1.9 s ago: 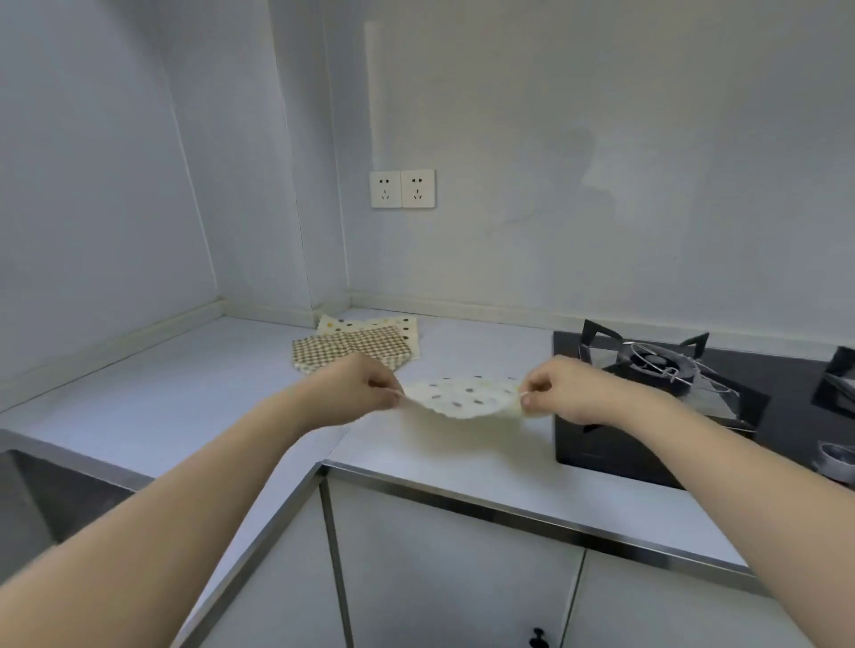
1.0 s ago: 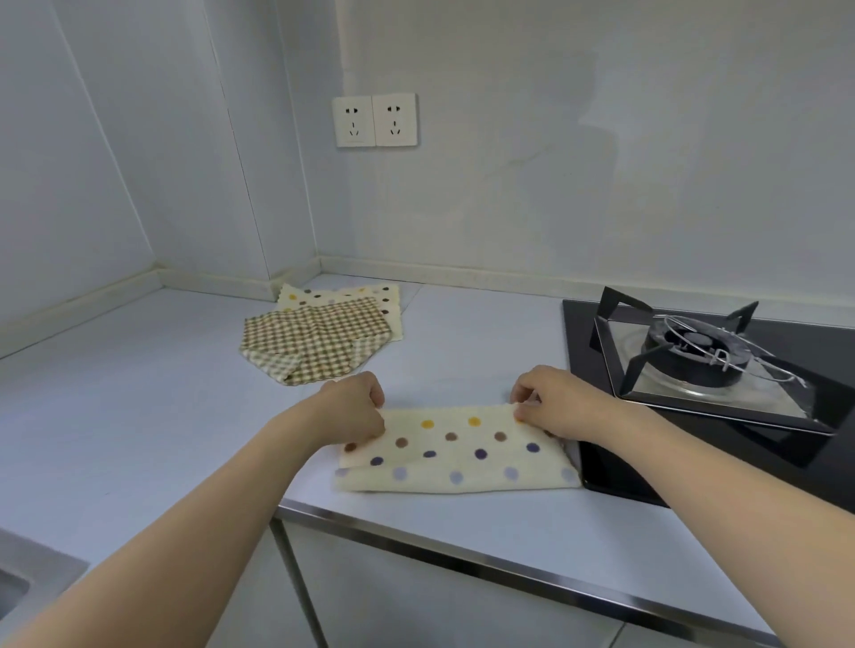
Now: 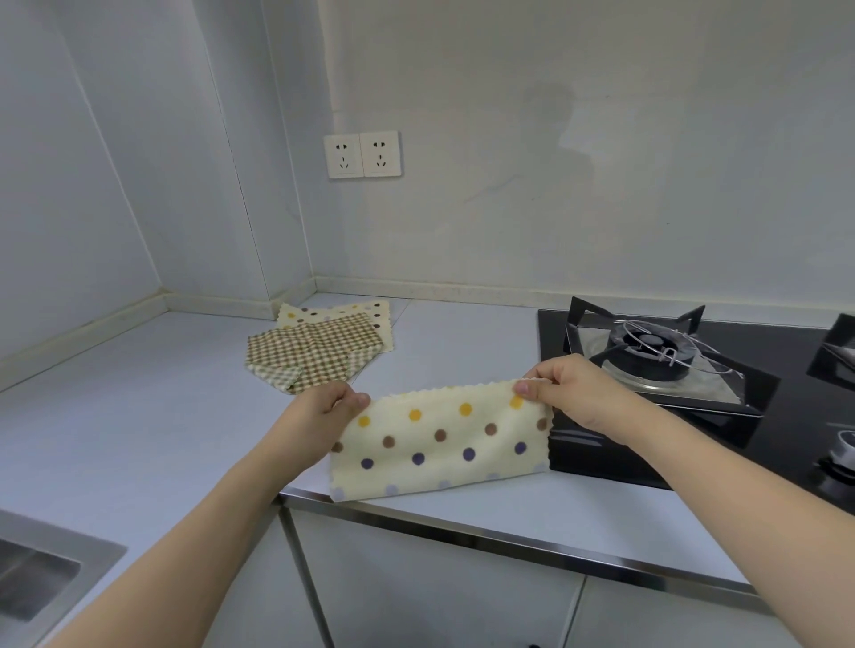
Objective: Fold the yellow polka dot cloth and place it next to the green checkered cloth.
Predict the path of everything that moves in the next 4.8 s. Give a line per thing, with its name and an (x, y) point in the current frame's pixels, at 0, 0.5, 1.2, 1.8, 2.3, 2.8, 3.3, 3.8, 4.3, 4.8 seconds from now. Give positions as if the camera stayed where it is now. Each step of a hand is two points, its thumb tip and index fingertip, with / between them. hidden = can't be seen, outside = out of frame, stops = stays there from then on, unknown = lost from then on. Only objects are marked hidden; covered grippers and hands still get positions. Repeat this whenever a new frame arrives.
cream polka dot cloth: (441, 440) (434, 430) (430, 407) (426, 411) (425, 417) (436, 410) (430, 410) (430, 413) (424, 411) (438, 426)
left hand: (363, 391)/(354, 416) (355, 391)/(345, 408) (354, 390)/(347, 400) (414, 411)/(412, 389) (373, 408)/(363, 413) (377, 409)/(379, 414) (365, 410)/(366, 414) (364, 408)/(365, 411) (358, 422)/(380, 391) (380, 462)/(396, 422)
right hand: (512, 384)/(515, 398) (500, 375)/(503, 382) (492, 360)/(471, 365) (444, 402)/(448, 383) (458, 407)/(453, 375) (422, 413)/(435, 389) (399, 477)/(428, 403) (420, 459)/(443, 401) (378, 471)/(417, 403) (401, 535)/(417, 479)

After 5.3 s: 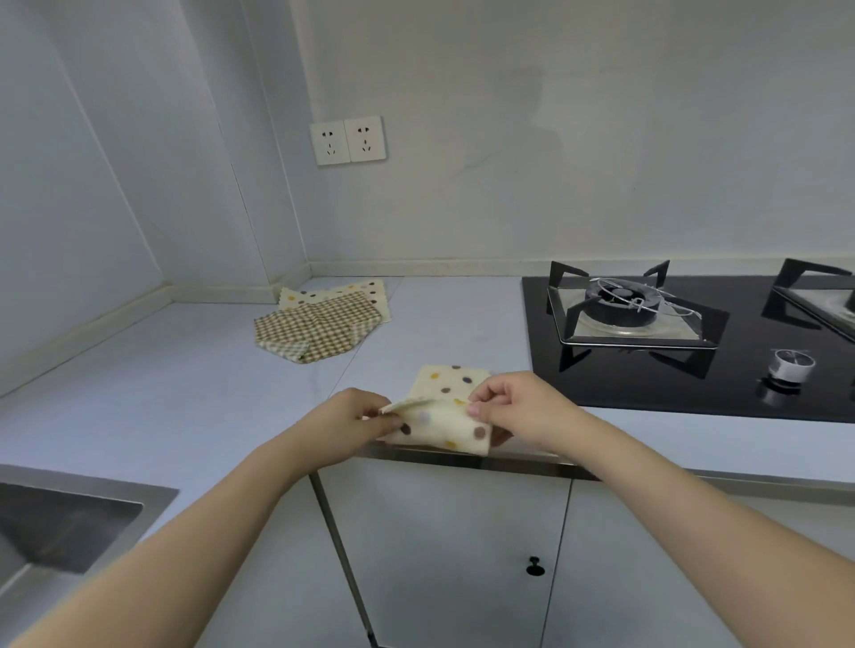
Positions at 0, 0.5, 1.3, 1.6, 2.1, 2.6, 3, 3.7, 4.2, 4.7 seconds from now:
cream polka dot cloth: (445, 410) (451, 398) (459, 391) (457, 389) (449, 383) (453, 390) (453, 390) (467, 378) (475, 365) (467, 328)
left hand: (401, 416)/(403, 433) (417, 373)/(408, 382) (433, 365)/(429, 362) (476, 415)/(448, 411) (458, 417)/(441, 389) (444, 391)/(445, 403) (465, 424)/(447, 404) (448, 350)/(454, 359) (442, 320)/(445, 345) (436, 300)/(439, 322)
right hand: (465, 409)/(469, 414) (484, 364)/(486, 373) (479, 364)/(484, 371) (480, 373)/(490, 376) (485, 371)/(502, 372) (486, 370)/(506, 382) (485, 372)/(504, 384) (495, 338)/(502, 310) (510, 331)/(503, 357) (494, 298)/(495, 316)

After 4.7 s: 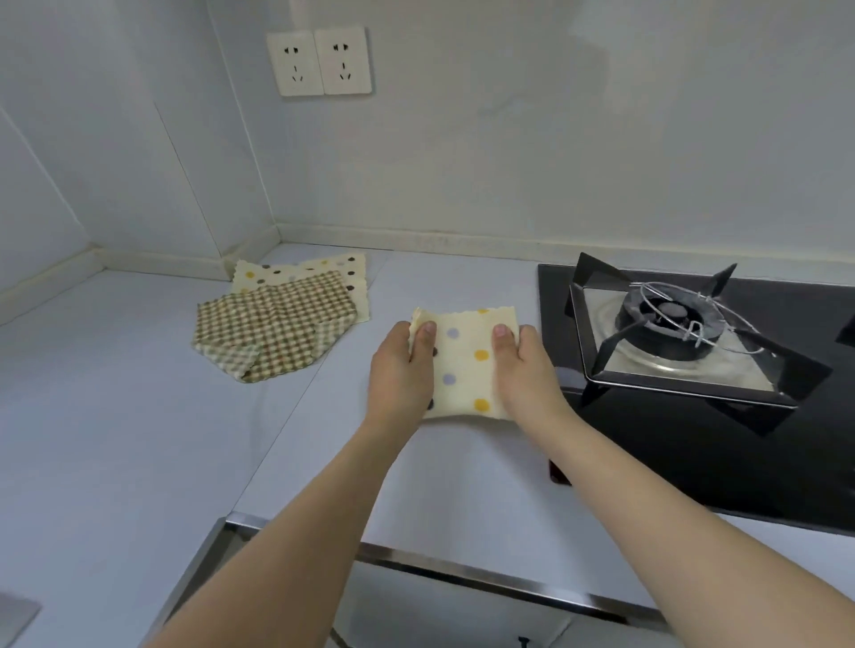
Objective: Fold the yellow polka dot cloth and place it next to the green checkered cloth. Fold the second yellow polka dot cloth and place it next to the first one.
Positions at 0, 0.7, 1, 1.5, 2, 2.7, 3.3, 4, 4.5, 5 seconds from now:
cream polka dot cloth: (464, 363) (732, 109) outside outside outside outside outside outside outside hidden
left hand: (422, 321)/(426, 350) (682, 31)/(673, 66) (828, 40)/(807, 78) outside outside outside outside outside outside outside
right hand: (503, 324)/(503, 348) (802, 59)/(766, 118) outside outside outside outside outside outside outside outside

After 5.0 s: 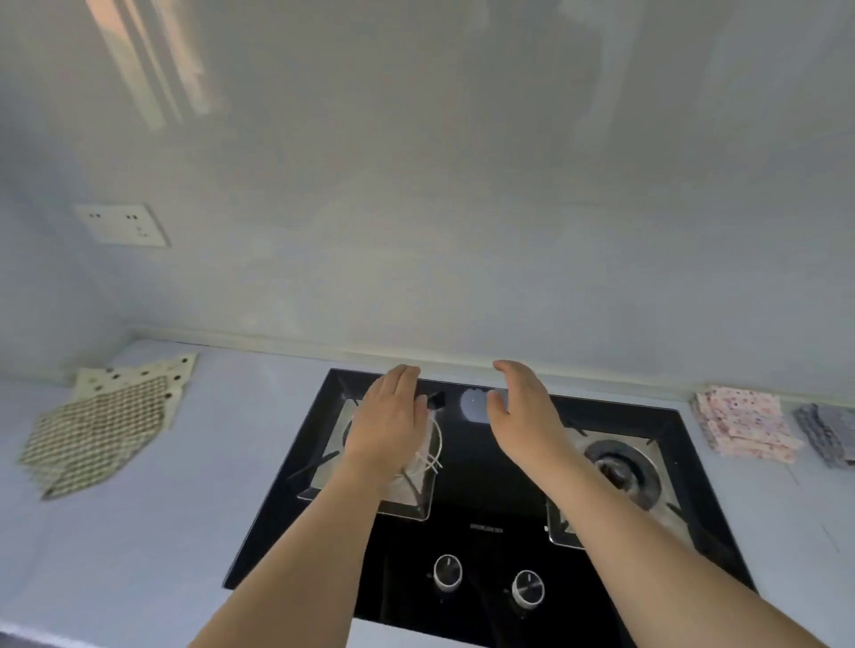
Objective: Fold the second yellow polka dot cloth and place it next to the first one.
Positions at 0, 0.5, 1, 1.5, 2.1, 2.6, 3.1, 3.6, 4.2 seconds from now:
green checkered cloth: (94, 434) (94, 434) (94, 434) (85, 441) outside (103, 582) (130, 545) (121, 567) (115, 570)
left hand: (420, 392)/(413, 365) (150, 420)/(157, 398) (13, 469)/(53, 439) (39, 476)/(46, 476) outside outside (26, 529)/(30, 531) (12, 608)/(32, 602) (33, 601)/(35, 613)
right hand: (492, 388)/(494, 357) (215, 382)/(226, 360) (95, 435)/(89, 423) (118, 448)/(114, 446) outside (122, 502)/(113, 496) (176, 511)/(164, 508) (185, 581)/(181, 579) (124, 623)/(160, 573)

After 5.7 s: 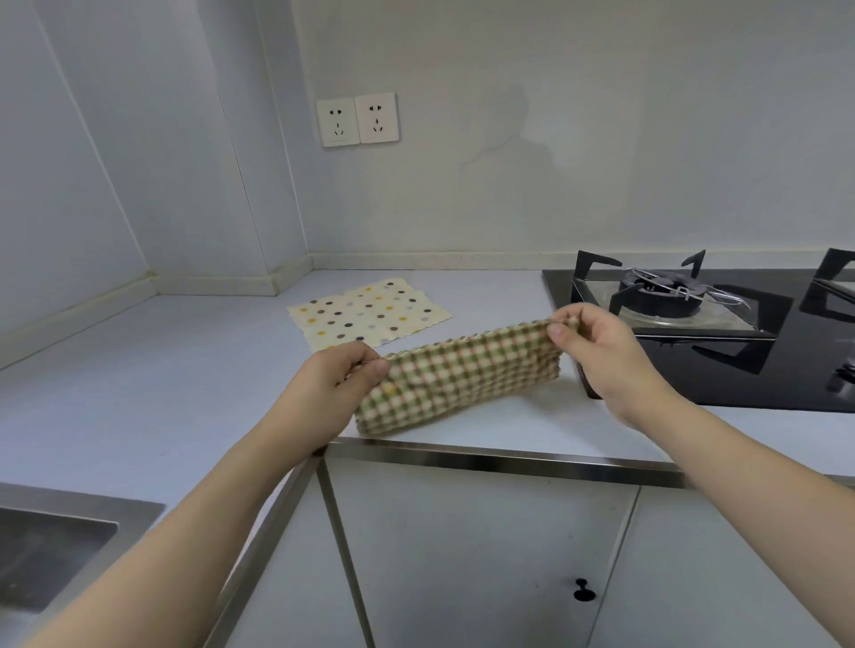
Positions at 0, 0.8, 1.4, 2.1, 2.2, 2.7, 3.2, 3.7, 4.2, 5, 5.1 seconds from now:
green checkered cloth: (461, 375) (445, 388) (448, 391) (465, 398) (463, 397) (464, 395) (469, 389) (464, 361) (467, 367) (470, 357) (471, 357)
left hand: (383, 359)/(383, 382) (418, 402)/(409, 365) (364, 404)/(387, 408) (400, 446)/(413, 437) (390, 442)/(410, 435) (370, 431)/(388, 434) (402, 446)/(412, 429) (439, 329)/(428, 341) (447, 333)/(435, 339) (474, 383)/(459, 361) (480, 385)/(457, 361)
right hand: (548, 327)/(547, 328) (454, 363)/(465, 340) (426, 490)/(439, 448) (499, 455)/(475, 459) (495, 453)/(469, 454) (498, 453)/(468, 450) (479, 433)/(486, 441) (503, 329)/(502, 345) (501, 336)/(502, 340) (512, 342)/(504, 342) (513, 342)/(504, 341)

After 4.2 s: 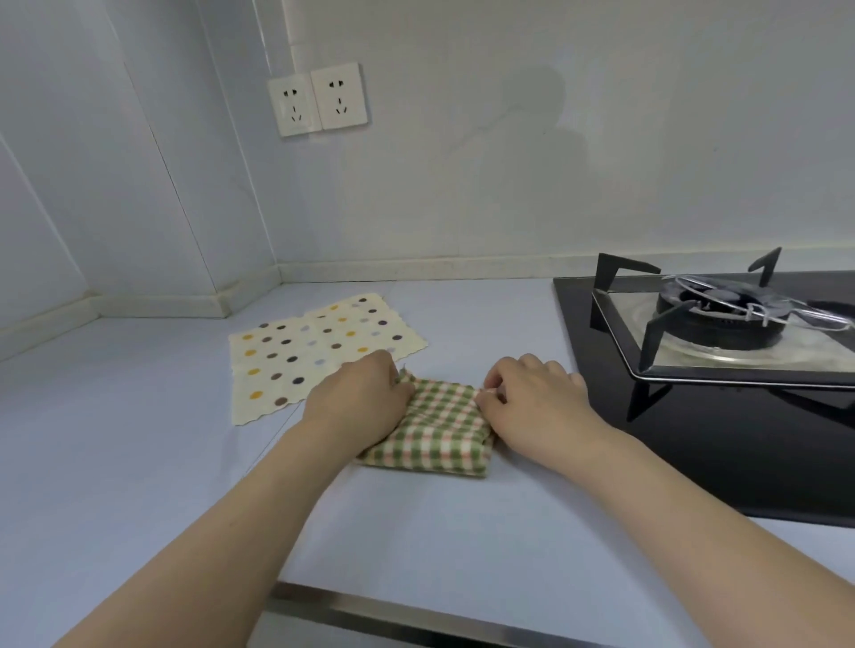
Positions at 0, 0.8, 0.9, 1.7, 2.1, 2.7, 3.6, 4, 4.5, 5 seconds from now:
green checkered cloth: (434, 426) (430, 419) (431, 419) (421, 434) (420, 435) (431, 438) (526, 409) (522, 343) (655, 133) outside
left hand: (408, 376)/(390, 385) (431, 465)/(415, 426) (440, 467)/(412, 424) (363, 432)/(376, 392) (387, 413)/(396, 400) (382, 409)/(362, 409) (440, 316)/(435, 373) (461, 289)/(463, 316) (580, 93)/(584, 124) (788, 93)/(781, 120)
right hand: (483, 381)/(487, 384) (496, 394)/(485, 393) (497, 395)/(484, 392) (435, 436)/(425, 395) (414, 491)/(433, 393) (455, 411)/(480, 388) (625, 321)/(572, 355) (583, 277)/(565, 314) (725, 70)/(706, 119) outside

